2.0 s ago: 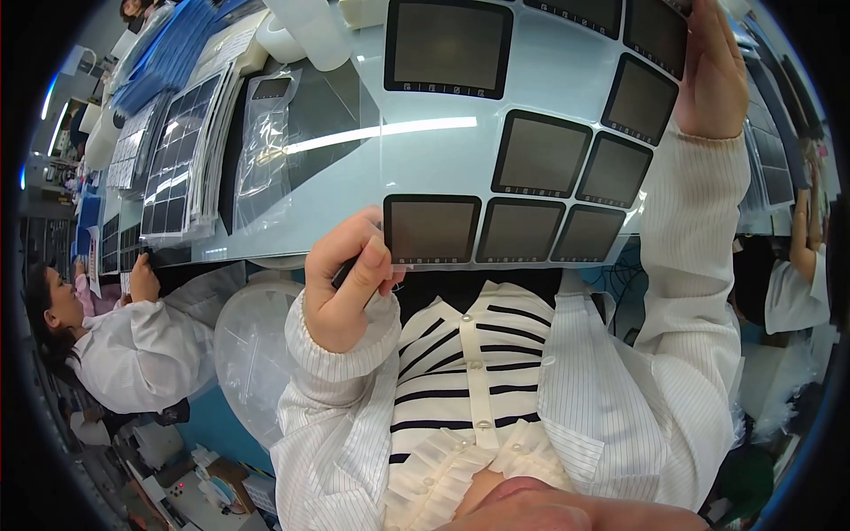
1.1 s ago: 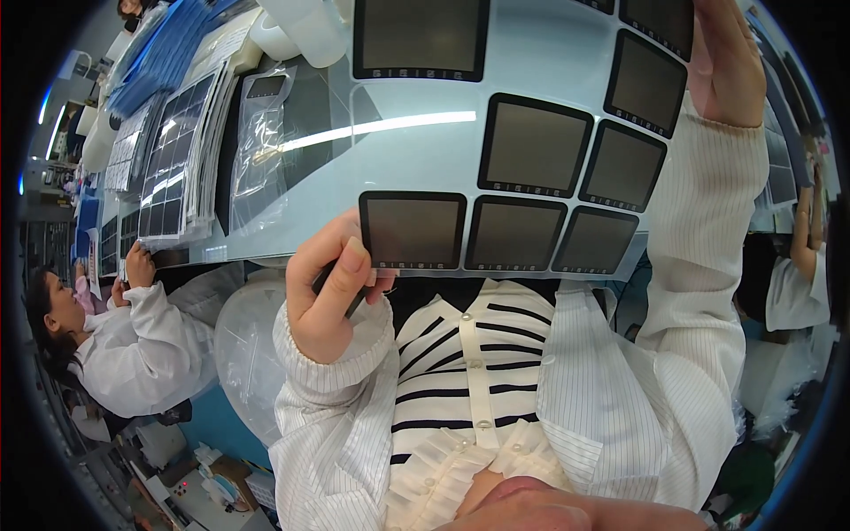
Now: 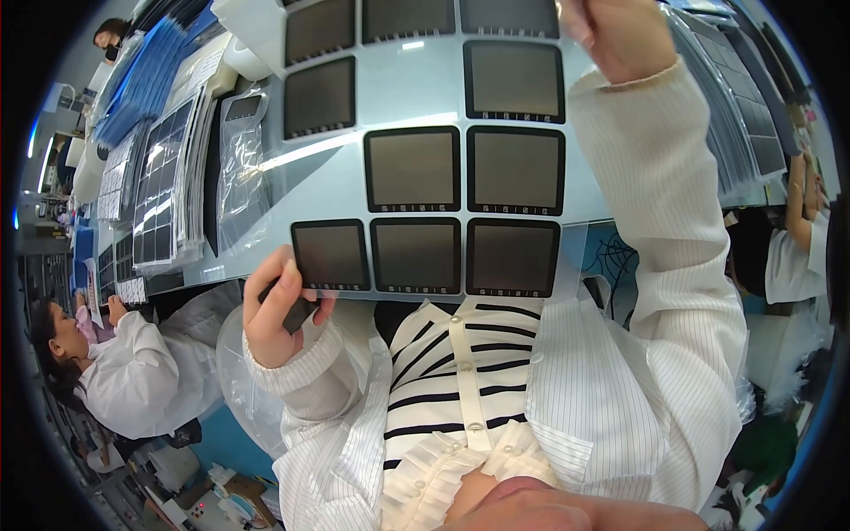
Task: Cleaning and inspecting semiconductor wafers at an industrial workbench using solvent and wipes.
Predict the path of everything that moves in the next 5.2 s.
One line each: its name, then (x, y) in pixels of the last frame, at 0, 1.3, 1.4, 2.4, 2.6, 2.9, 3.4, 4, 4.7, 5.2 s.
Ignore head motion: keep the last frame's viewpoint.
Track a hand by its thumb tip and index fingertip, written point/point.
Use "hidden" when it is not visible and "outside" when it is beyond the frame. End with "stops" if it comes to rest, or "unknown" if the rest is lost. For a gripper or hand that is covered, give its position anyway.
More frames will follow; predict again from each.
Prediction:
clear sheet of dark panels: (412, 90) (434, 156) (434, 156) (447, 167) (451, 189) (454, 207) (452, 227) (444, 212) (422, 132) (426, 135)
small dark panel: (292, 308) (318, 331) (318, 331) (339, 325) (349, 340) (353, 347) (348, 355) (345, 338) (343, 309) hidden
left hand: (283, 268)/(300, 293) (329, 314)/(332, 335) (329, 314)/(332, 335) (365, 322)/(359, 345) (377, 341)/(383, 357) (381, 351)/(381, 368) (372, 366)/(373, 374) (372, 344)/(372, 351) (347, 282)/(363, 308) (297, 247)/(311, 247)
right hand: outside (532, 23)/(508, 30) (531, 24)/(508, 30) (529, 57)/(510, 58) (525, 66)/(505, 67) (527, 74)/(509, 79) (517, 93)/(498, 96) (504, 88)/(491, 95) (476, 48)/(480, 52) (555, 72)/(565, 46)

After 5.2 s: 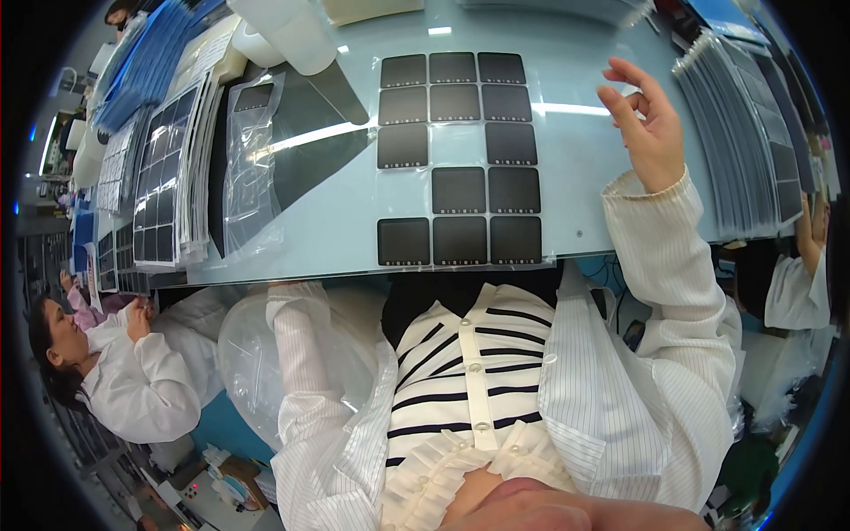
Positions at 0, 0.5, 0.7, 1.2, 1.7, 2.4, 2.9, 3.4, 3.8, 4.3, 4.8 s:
clear plastic film: (252, 166) (252, 166) (252, 166) (266, 138) (346, 224) (363, 300) (294, 365) hidden hidden hidden hidden
small dark panel: (254, 97) (254, 97) (254, 97) (265, 94) (383, 204) (431, 301) (499, 139) (466, 144) (461, 145) stops
crumpled white wipe: (643, 106) (643, 106) (643, 106) (643, 106) (643, 106) (643, 106) (643, 106) (643, 106) (643, 106) (574, 108) (474, 122)
left hand: (310, 247)/(323, 247) (314, 302)/(334, 279) (222, 135)/(211, 134) (230, 110)/(232, 107) (344, 268)/(341, 207) (330, 317)/(351, 281) (275, 386)/(254, 354) (293, 370)/(254, 351) (257, 366)/(223, 359) (358, 220)/(363, 190) (374, 232)/(379, 185)
right hand: (602, 91)/(612, 63) (638, 147)/(628, 132) (623, 157)/(613, 141) (634, 168)/(623, 157) (397, 244)/(390, 149) (451, 343)/(396, 268) (501, 171)/(487, 109) (470, 167)/(466, 137) (469, 167)/(469, 138) (581, 88)/(593, 51) (492, 139)/(487, 114)

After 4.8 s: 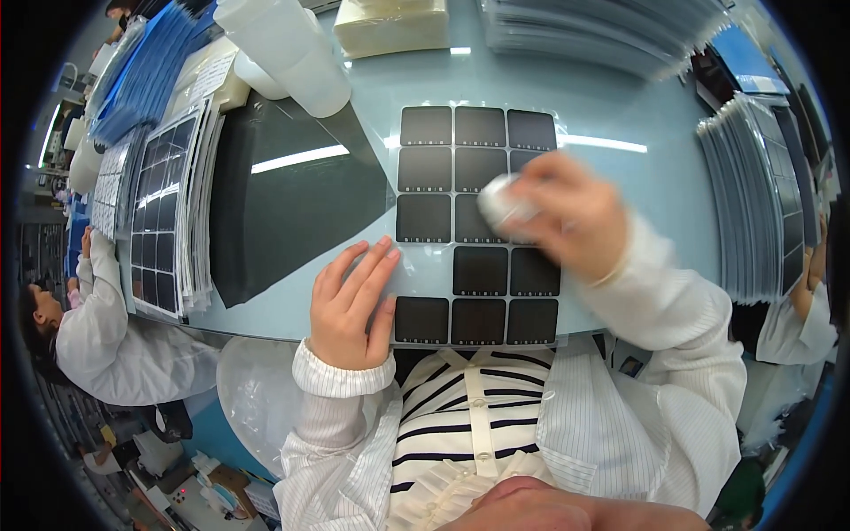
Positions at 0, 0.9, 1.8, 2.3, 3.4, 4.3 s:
crumpled white wipe: (502, 202) (452, 112) (421, 212) (462, 119) (418, 215) (404, 188)
right hand: (516, 214)/(515, 188) (454, 118)/(460, 100) (433, 225)/(437, 202) (467, 137)/(472, 121) (427, 230)/(423, 210) (424, 196)/(404, 182)

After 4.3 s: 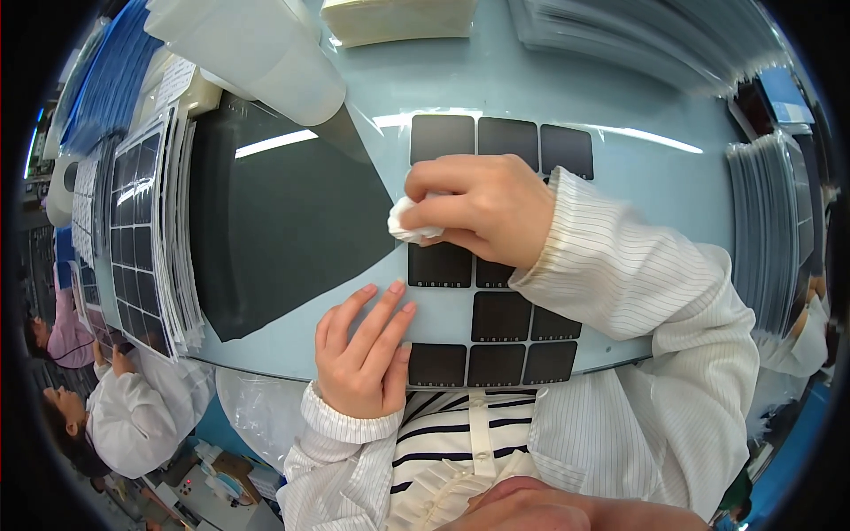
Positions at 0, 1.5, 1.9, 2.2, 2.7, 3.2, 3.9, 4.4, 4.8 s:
crumpled white wipe: (412, 222) (440, 140) (550, 136) (520, 223) (580, 189) (505, 309) (414, 352) (567, 183) (614, 120)
left hand: (396, 346)/(408, 308) (391, 338)/(400, 301) (390, 336)/(402, 304) (387, 333)/(398, 302) (392, 322)/(403, 294) (362, 314)/(366, 286) (350, 305)/(357, 279) (361, 323)/(355, 283) (397, 335)/(367, 269)
right hand: (434, 229)/(412, 218) (457, 154)/(453, 133) (548, 166)/(553, 141) (540, 239)/(544, 221) (582, 225)/(589, 207) (515, 331)/(521, 321) (421, 363)/(424, 353) (575, 212)/(583, 193) (626, 143)/(629, 126)

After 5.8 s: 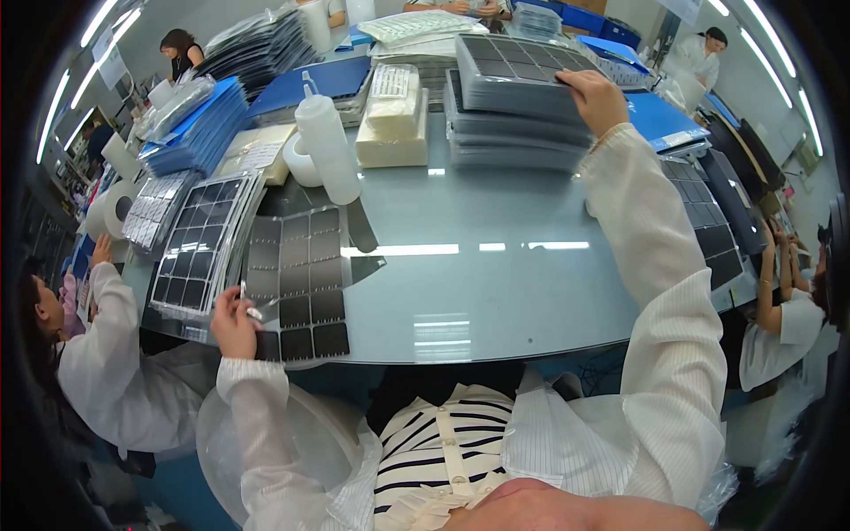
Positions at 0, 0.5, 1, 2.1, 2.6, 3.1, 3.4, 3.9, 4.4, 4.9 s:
clear sheet of dark panels: (525, 58) (428, 185) (459, 355) (501, 373) (477, 374) (468, 374) (485, 364) (468, 363) (471, 362) (492, 368)
small dark panel: hidden hidden (459, 375) hidden hidden hidden (484, 385) (470, 389) (471, 386) (488, 391)
left hand: (240, 303)/(238, 290) (302, 321)/(322, 306) (398, 331)/(402, 288) (441, 382)/(390, 314) (413, 376)/(352, 309) (397, 375)/(341, 311) (401, 388)/(399, 365) (386, 381)/(375, 393) (387, 378)/(376, 395) (406, 387)/(401, 397)
right hand: (571, 87)/(561, 72) (545, 180)/(534, 160) (555, 315)/(558, 288) (591, 329)/(591, 337) (570, 337)/(574, 340) (564, 337)/(565, 334) (595, 312)/(594, 306) (591, 316)/(589, 312) (595, 312)/(592, 303) (611, 309)/(604, 300)

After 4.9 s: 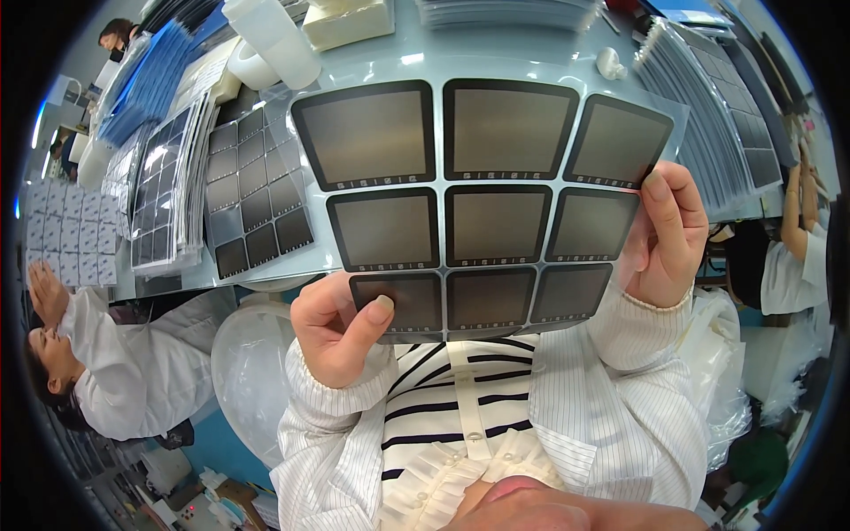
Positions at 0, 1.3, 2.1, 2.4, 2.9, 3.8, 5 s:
clear sheet of dark panels: (493, 263) (541, 223) (501, 223) (486, 223) (454, 231) (477, 288) (459, 221)
small dark panel: (490, 297) (541, 249) (501, 233) (487, 231) (454, 247) (446, 284) (311, 248)
left hand: (382, 298)/(380, 312) (426, 321)/(435, 299) (390, 317)/(403, 306) (374, 313)/(386, 309) (362, 331)/(369, 281) (479, 315)/(450, 224) (278, 222)/(305, 191)
right hand: (655, 181)/(643, 167) (701, 141)/(682, 114) (698, 121)/(676, 85) (688, 122)/(668, 88) (650, 109)/(616, 87) (510, 296)/(483, 246) (557, 270)/(504, 205)

